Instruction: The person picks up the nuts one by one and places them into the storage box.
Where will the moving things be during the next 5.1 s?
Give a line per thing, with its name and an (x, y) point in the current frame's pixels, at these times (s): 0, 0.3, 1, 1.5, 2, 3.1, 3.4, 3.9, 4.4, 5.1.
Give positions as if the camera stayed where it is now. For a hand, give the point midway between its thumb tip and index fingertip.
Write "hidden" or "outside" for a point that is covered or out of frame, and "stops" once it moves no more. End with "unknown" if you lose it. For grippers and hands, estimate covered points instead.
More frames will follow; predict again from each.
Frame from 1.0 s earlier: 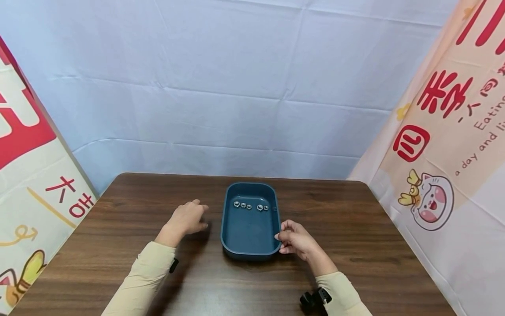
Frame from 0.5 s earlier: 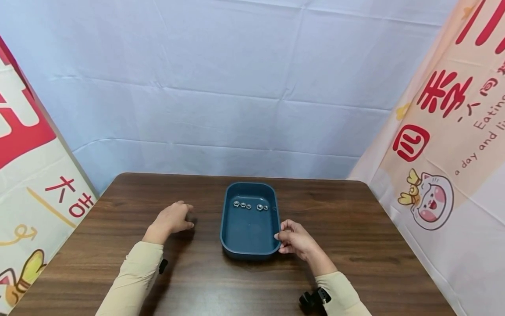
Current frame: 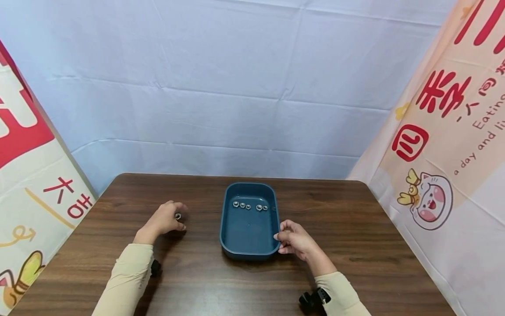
silver hex nut: (178, 216) (178, 216) (178, 216) (179, 217) (179, 217) (192, 209) (200, 206) (215, 207) (224, 205) (241, 197)
left hand: (193, 218) (190, 217) (184, 214) (185, 219) (186, 220) (198, 212) (206, 209) (221, 210) (229, 208) (245, 199)

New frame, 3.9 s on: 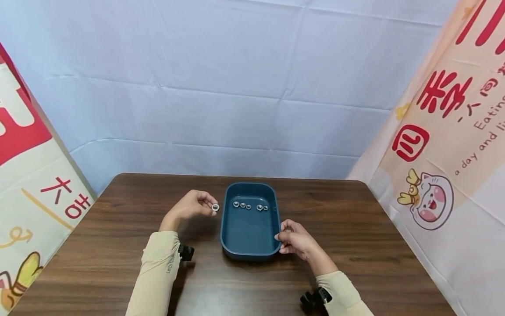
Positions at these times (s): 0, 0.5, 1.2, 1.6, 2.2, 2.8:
silver hex nut: (215, 207) (225, 205) (241, 197) (254, 199) (255, 202) (255, 207)
left hand: (222, 210) (230, 208) (246, 200) (259, 201) (261, 204) (260, 205)

